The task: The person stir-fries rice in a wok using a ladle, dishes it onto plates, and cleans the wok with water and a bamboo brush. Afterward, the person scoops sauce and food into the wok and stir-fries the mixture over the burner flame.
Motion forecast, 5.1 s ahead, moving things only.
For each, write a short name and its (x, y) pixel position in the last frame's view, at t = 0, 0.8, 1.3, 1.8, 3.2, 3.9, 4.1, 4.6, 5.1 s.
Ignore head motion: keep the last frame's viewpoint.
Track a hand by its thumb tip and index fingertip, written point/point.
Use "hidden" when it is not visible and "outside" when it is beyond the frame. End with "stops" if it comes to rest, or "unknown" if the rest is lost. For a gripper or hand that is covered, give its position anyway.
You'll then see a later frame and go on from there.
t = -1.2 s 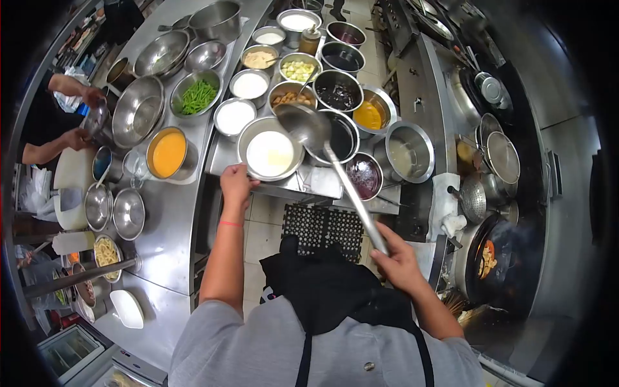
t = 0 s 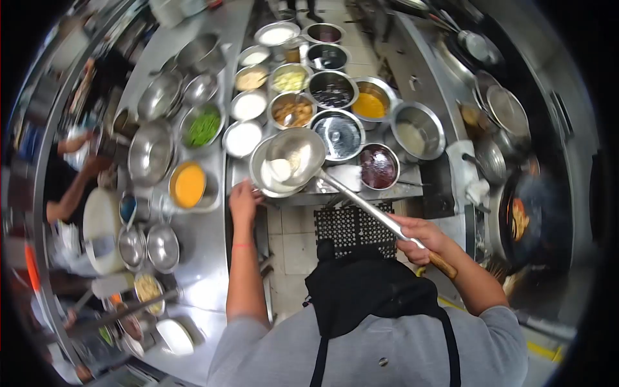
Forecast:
long steel ladle: (348, 193) (531, 245) (530, 240) (528, 227) (538, 244) (538, 248) (539, 243) (539, 253) (543, 252)
white cloth: (477, 192) (494, 190) (524, 181) (518, 202) (514, 239) (526, 240) (521, 236) (534, 236) (532, 234)
stir-fry pieces in red sauce: (519, 219) (519, 219) (526, 217) (524, 217) (530, 216) stops
left hand: (247, 180)/(248, 184) (479, 195)/(474, 180) (507, 181)/(506, 187) (504, 198)/(505, 210) (503, 235)/(502, 239) (512, 236)/(513, 242) (508, 234)/(508, 239) (521, 231)/(522, 238) (518, 229)/(518, 235)
right hand: (405, 232)/(386, 217) (520, 268)/(529, 259) (520, 262)/(527, 254) (520, 253)/(528, 242) (525, 276)/(532, 261) (530, 280)/(536, 265) (528, 272)/(533, 258) (533, 283)/(537, 268) (534, 288)/(539, 272)

